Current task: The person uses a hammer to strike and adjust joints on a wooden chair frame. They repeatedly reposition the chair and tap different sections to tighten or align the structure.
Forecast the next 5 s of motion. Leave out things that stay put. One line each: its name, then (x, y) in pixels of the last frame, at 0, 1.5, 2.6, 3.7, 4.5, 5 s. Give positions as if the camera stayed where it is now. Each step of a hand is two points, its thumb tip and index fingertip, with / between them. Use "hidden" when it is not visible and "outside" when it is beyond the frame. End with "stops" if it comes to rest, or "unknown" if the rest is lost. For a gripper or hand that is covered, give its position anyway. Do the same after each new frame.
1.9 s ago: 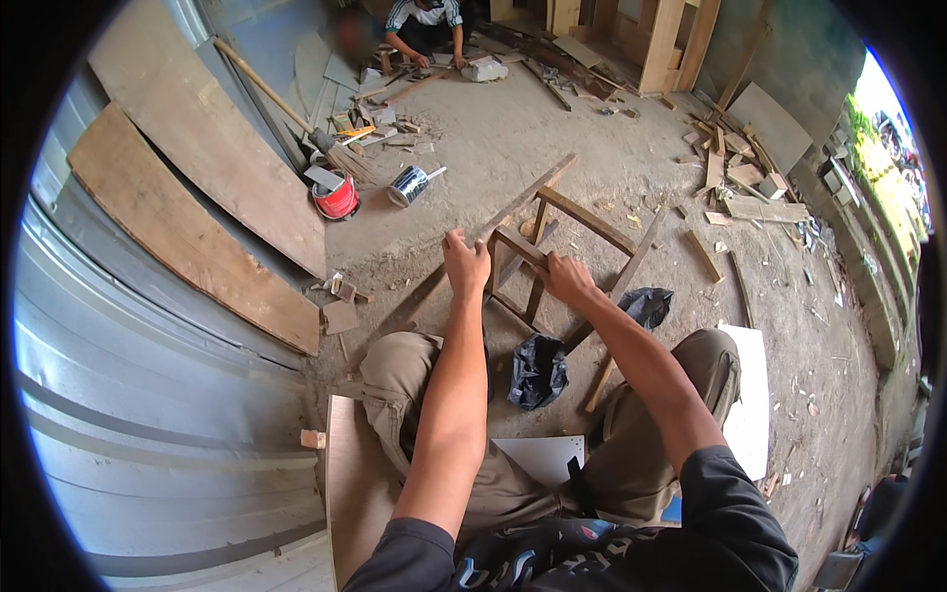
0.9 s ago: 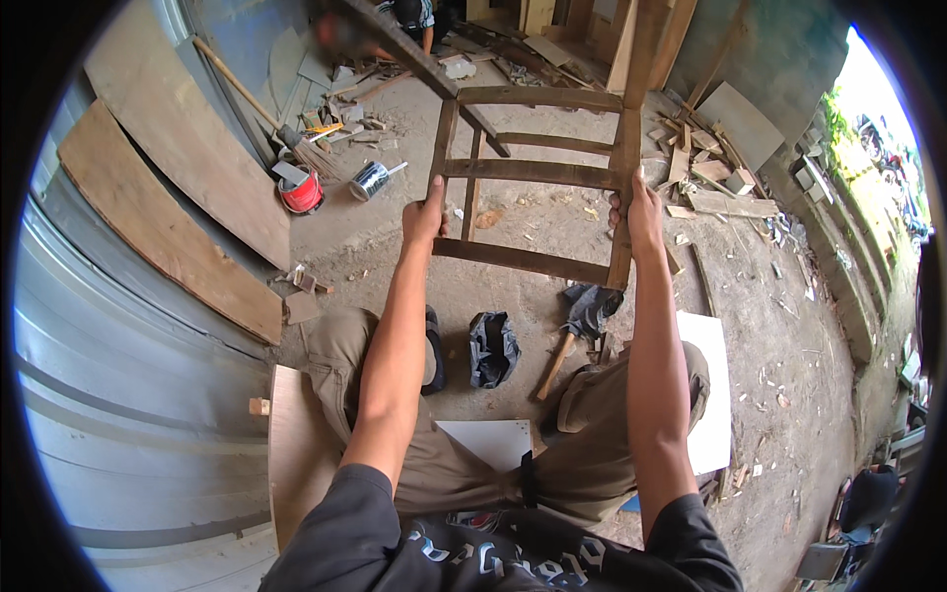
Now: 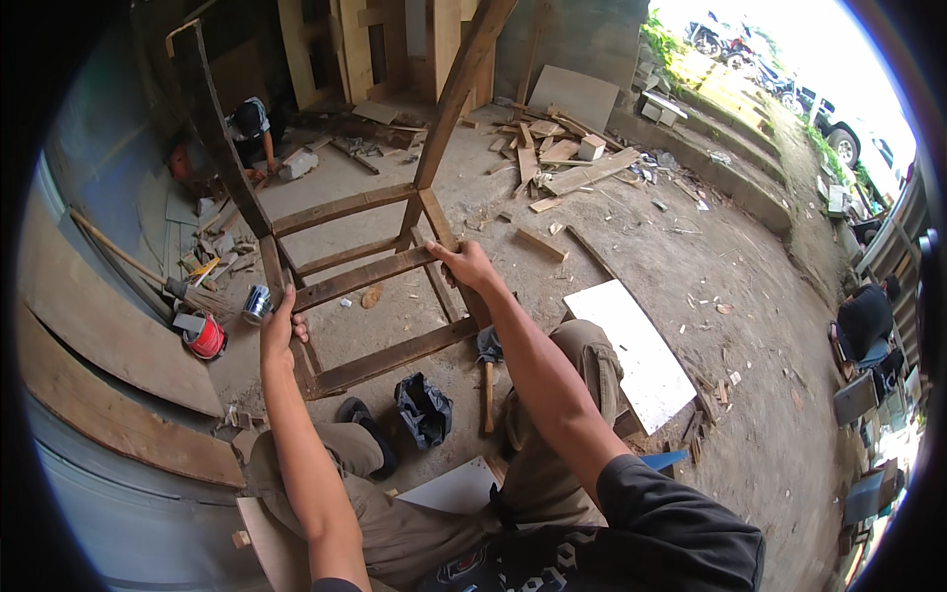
wooden chair frame: (363, 275) (371, 273) (380, 290) (376, 282) (351, 322) (347, 330)
left hand: (290, 284)/(295, 301) (302, 290)/(301, 306) (287, 310)/(312, 332) (320, 252)/(292, 285) (323, 390)/(298, 393) (351, 392)/(337, 389)
right hand: (428, 246)/(445, 267) (468, 214)/(453, 254) (458, 218)/(449, 249) (374, 267)/(390, 268) (478, 394)/(498, 386) (483, 416)/(500, 412)

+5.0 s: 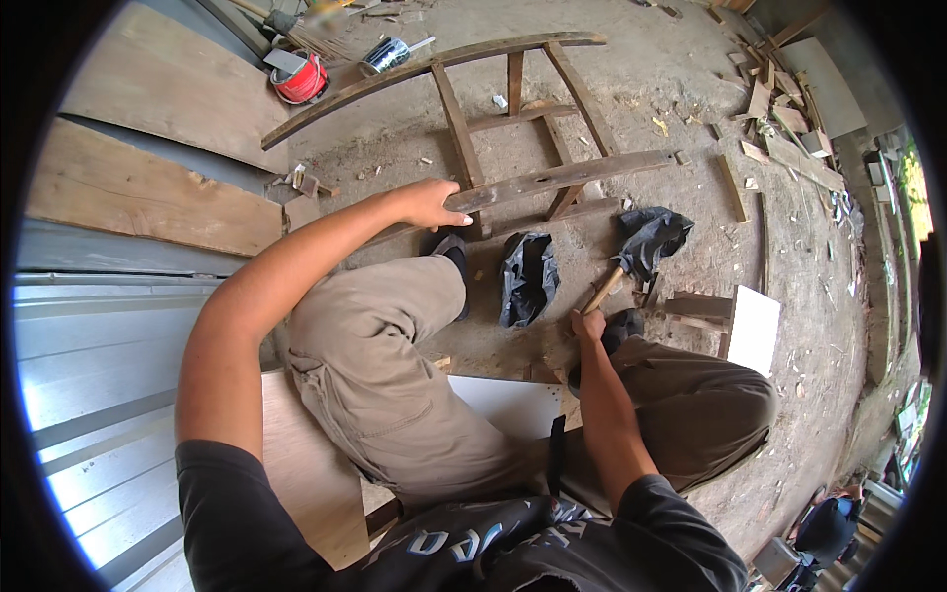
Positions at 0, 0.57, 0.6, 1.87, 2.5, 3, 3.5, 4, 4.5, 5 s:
wooden chair frame: (503, 145) (497, 143) (497, 143) (501, 143) (507, 123) (498, 90) (503, 80) (501, 77) (509, 83) (506, 49)
claw hammer with wooden handle: (604, 292) (581, 247) (553, 244) (518, 238) (606, 260) (595, 253) (613, 277) (617, 216) (615, 87) (686, 80)
left hand: (466, 224)/(449, 207) (466, 220)/(448, 209) (466, 220)/(448, 209) (462, 216)/(448, 210) (449, 153)/(448, 137) (423, 80)/(424, 63) (406, 52)/(392, 38) (403, 49)/(384, 32) (481, 102)/(448, 118) (503, 21)/(498, 43)
right hand: (575, 310)/(591, 316) (577, 294)/(565, 315) (560, 298)/(554, 320) (532, 288)/(545, 305) (596, 290)/(581, 321) (584, 286)/(562, 316) (591, 287)/(568, 313) (562, 223)/(564, 241) (569, 109)/(572, 114) (610, 83)/(607, 97)

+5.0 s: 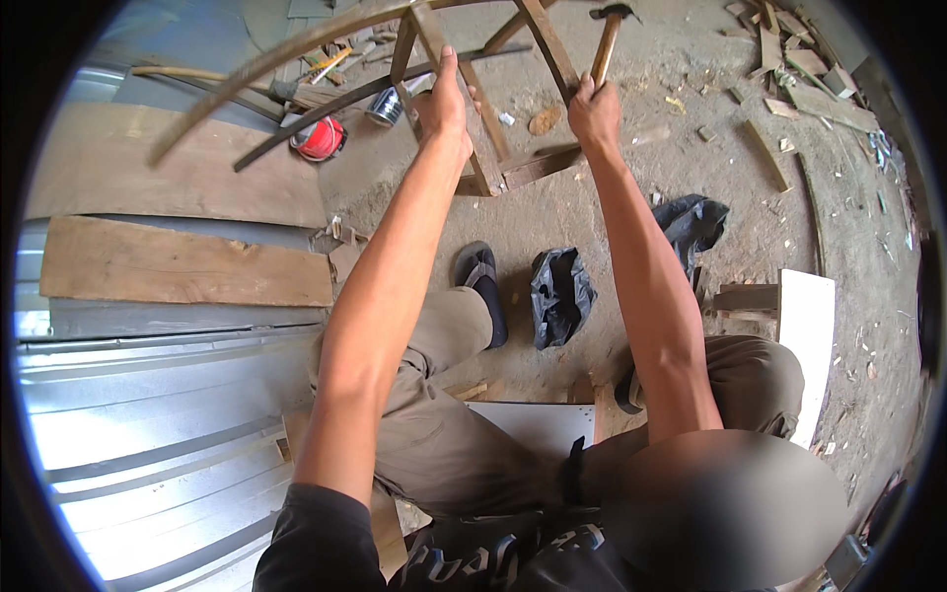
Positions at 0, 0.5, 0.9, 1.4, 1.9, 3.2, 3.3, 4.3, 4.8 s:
wooden chair frame: (466, 77) (451, 93) (477, 99) (508, 102) (509, 102) (513, 101) (508, 103) (512, 105) (505, 108)
claw hammer with wooden handle: (604, 53) (592, 143) (624, 140) (716, 203) (649, 248) (650, 241) (640, 225) (646, 227) (675, 197)
left hand: (447, 53)/(457, 73) (553, 80)/(526, 61) (581, 92)/(551, 70) (598, 102)/(562, 78) (573, 141)/(557, 148) (572, 140)/(559, 145) (572, 140)/(558, 145) (566, 157)/(556, 160) (563, 161)/(554, 164)
right hand: (585, 77)/(590, 92) (589, 143)/(578, 157) (609, 153)/(611, 174) (693, 224)/(688, 237) (645, 305)/(656, 314) (650, 287)/(662, 300) (645, 285)/(657, 297) (643, 277)/(660, 291) (659, 270)/(674, 290)

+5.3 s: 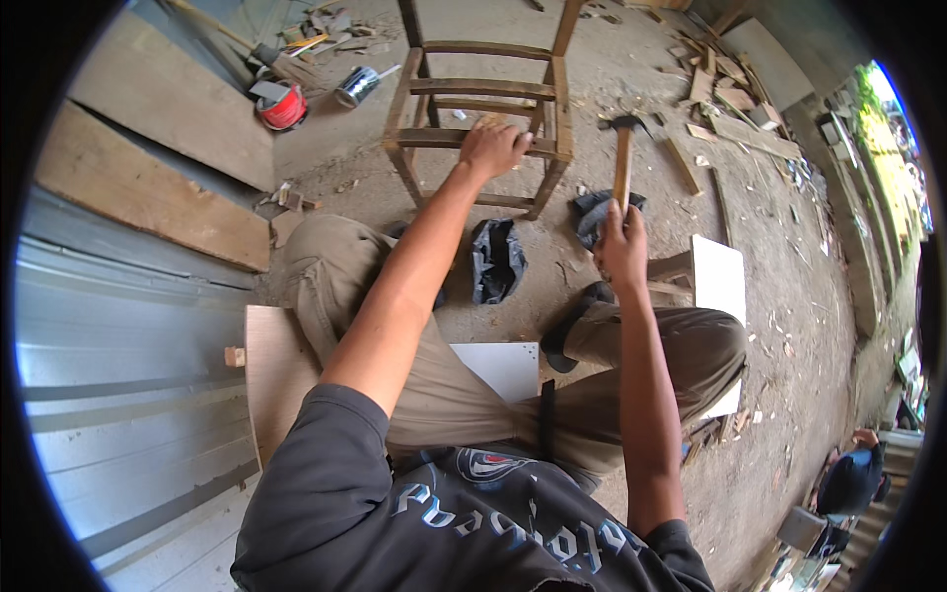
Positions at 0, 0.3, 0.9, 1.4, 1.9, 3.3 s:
wooden chair frame: (481, 90) (484, 90) (496, 91) (493, 89) (495, 90) (530, 91)
claw hammer with wooden handle: (621, 172) (629, 214) (619, 209) (606, 203) (637, 232) (587, 220)
left hand: (533, 139)/(515, 136) (534, 171)/(512, 137) (532, 175)/(527, 138) (531, 178)/(526, 140) (527, 165)/(528, 136) (525, 167)/(522, 153)
right hand: (614, 205)/(609, 216) (622, 224)/(610, 235) (601, 220)/(587, 230) (599, 216)/(583, 227) (622, 234)/(610, 244) (578, 226)/(565, 230)

